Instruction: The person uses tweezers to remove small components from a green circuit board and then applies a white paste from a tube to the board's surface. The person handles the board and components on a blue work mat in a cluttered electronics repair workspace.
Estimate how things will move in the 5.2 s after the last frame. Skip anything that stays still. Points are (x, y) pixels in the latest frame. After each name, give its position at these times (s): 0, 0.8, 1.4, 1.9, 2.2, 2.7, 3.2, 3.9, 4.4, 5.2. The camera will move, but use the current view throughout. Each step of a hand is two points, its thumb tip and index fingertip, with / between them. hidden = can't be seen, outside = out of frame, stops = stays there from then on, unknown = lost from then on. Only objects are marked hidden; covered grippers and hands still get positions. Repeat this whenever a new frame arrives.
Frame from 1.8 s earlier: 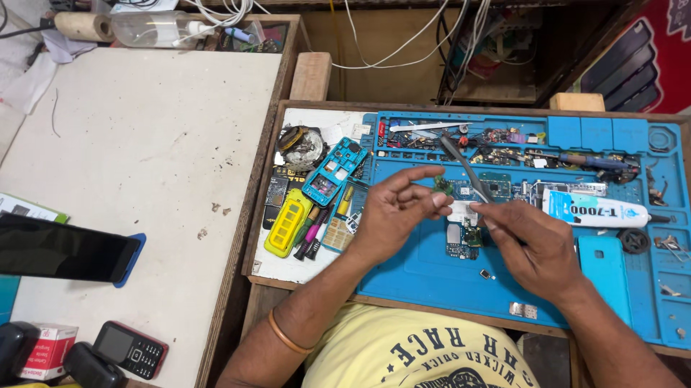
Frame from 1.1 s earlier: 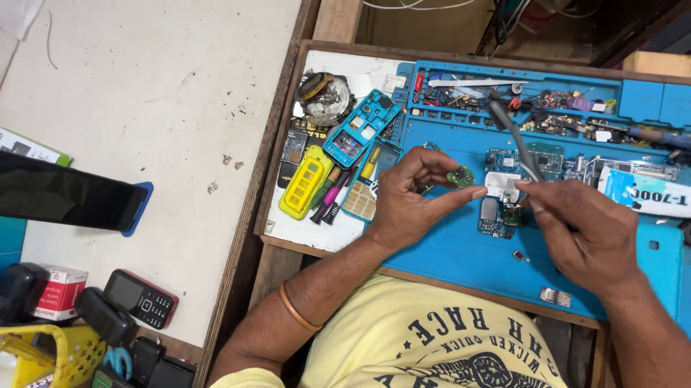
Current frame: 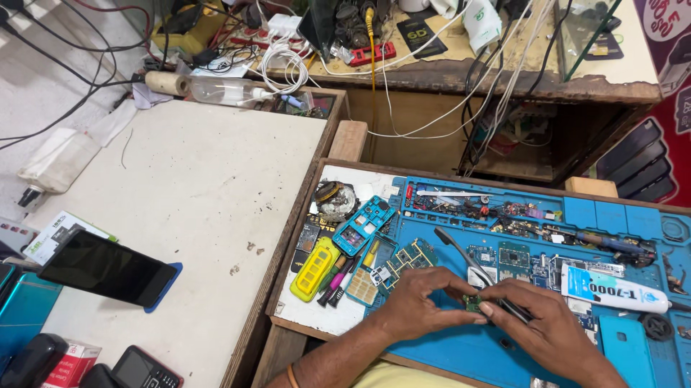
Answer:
dark grey toothbrush: (483, 275) (488, 262) (484, 261) (483, 278) (479, 281) (510, 261) (570, 239) (539, 247) (499, 262) (510, 264)
small green circuit board: (472, 304) (476, 289) (448, 227) (434, 246) (437, 248) (495, 303) (501, 309) (484, 248) (455, 203) (472, 219)
left hand: (477, 322)/(473, 293) (475, 306)/(471, 278) (449, 245)/(443, 219) (428, 260)/(431, 236) (426, 256)/(435, 235) (436, 234)/(439, 229) (499, 326)/(503, 300) (483, 253)/(472, 256) (442, 196)/(448, 196) (460, 206)/(472, 204)
right hand: (489, 310)/(482, 299) (498, 294)/(488, 288) (499, 299)/(492, 265) (508, 306)/(494, 281) (499, 309)/(488, 278) (523, 286)/(519, 256) (583, 270)/(581, 241) (550, 272)/(548, 239) (509, 291)/(512, 262) (516, 292)/(519, 262)

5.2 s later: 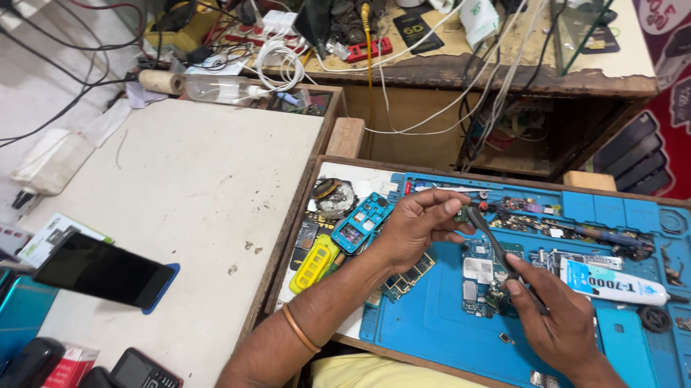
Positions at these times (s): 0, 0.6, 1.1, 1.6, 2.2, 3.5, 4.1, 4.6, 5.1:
dark grey toothbrush: (504, 260) (493, 259) (497, 257) (490, 270) (488, 266) stops
small green circuit board: (464, 214) (458, 215) (466, 218) (456, 224) (453, 230) (450, 231) (441, 218) (451, 219) (453, 227)
left hand: (453, 202)/(465, 200) (454, 220)/(456, 210) (463, 233)/(461, 207) (454, 241)/(453, 215) (457, 242)/(458, 230) (458, 251)/(448, 185) (439, 227)/(433, 210) (446, 235)/(441, 216) (456, 245)/(453, 224)
right hand: (510, 287)/(513, 258) (503, 290)/(503, 259) (505, 289)/(507, 257) (500, 298)/(498, 265) (496, 294)/(494, 262) (508, 294)/(497, 260) (505, 292)/(499, 264) stops

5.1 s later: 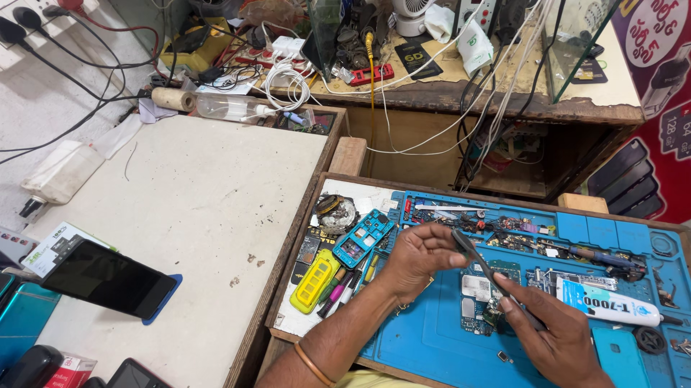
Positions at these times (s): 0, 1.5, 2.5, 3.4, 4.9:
left hand: (459, 259)/(457, 240) (461, 261)/(459, 230) (460, 262)/(459, 228) (446, 237)/(452, 238) (453, 261)/(449, 234)

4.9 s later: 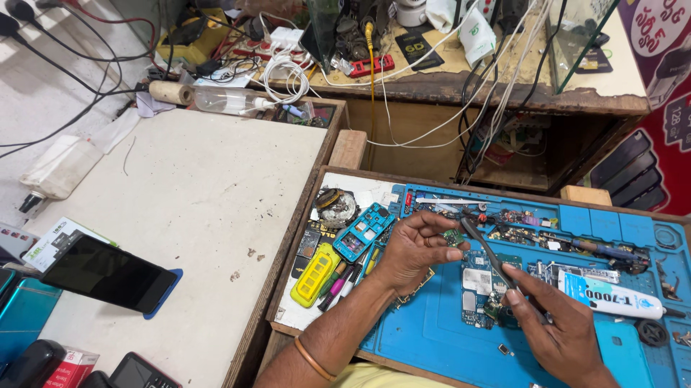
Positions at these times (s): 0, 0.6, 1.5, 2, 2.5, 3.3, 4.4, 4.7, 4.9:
small green circuit board: (452, 238) (451, 233) (454, 236) (457, 246) (445, 229) (461, 244) (438, 222) (433, 223) (442, 227)
left hand: (453, 254)/(449, 227) (452, 250)/(447, 222) (454, 254)/(451, 227) (461, 264)/(461, 241) (448, 248)/(447, 225) (462, 257)/(460, 238) (421, 211)/(444, 224) (419, 210)/(442, 230) (427, 220)/(446, 227)

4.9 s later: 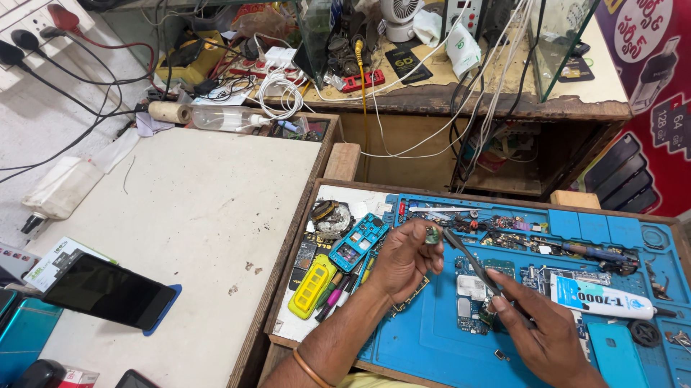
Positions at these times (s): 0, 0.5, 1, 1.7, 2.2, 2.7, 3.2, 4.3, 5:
small green circuit board: (432, 235) (441, 238) (441, 242) (444, 244) (442, 246) (446, 254) (446, 243) (447, 240) (441, 244)
left hand: (417, 228)/(436, 235) (445, 253)/(441, 228) (451, 256)/(449, 229) (441, 261)/(442, 233) (440, 262)/(437, 234) (444, 265)/(437, 240) (449, 257)/(444, 238) (439, 246)/(443, 233) (441, 260)/(434, 233)

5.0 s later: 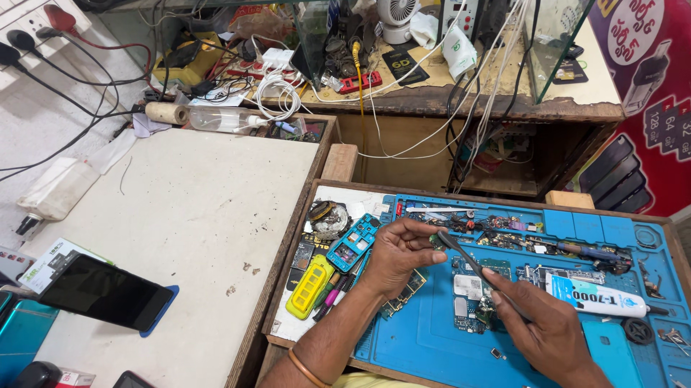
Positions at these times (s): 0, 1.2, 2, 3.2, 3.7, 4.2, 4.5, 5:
dark grey toothbrush: (483, 274) (497, 271) (500, 260) (492, 265) (482, 277) stops
left hand: (437, 257)/(430, 231) (407, 239)/(430, 236) (432, 263)/(433, 237) (436, 252)/(432, 224) (445, 264)/(444, 239) (440, 257)/(439, 232) (439, 254)/(440, 228) (441, 260)/(442, 232)
right hand: (493, 300)/(490, 270) (508, 295)/(507, 264) (513, 292)/(509, 263) (506, 295)/(505, 263) (496, 303)/(490, 272) stops

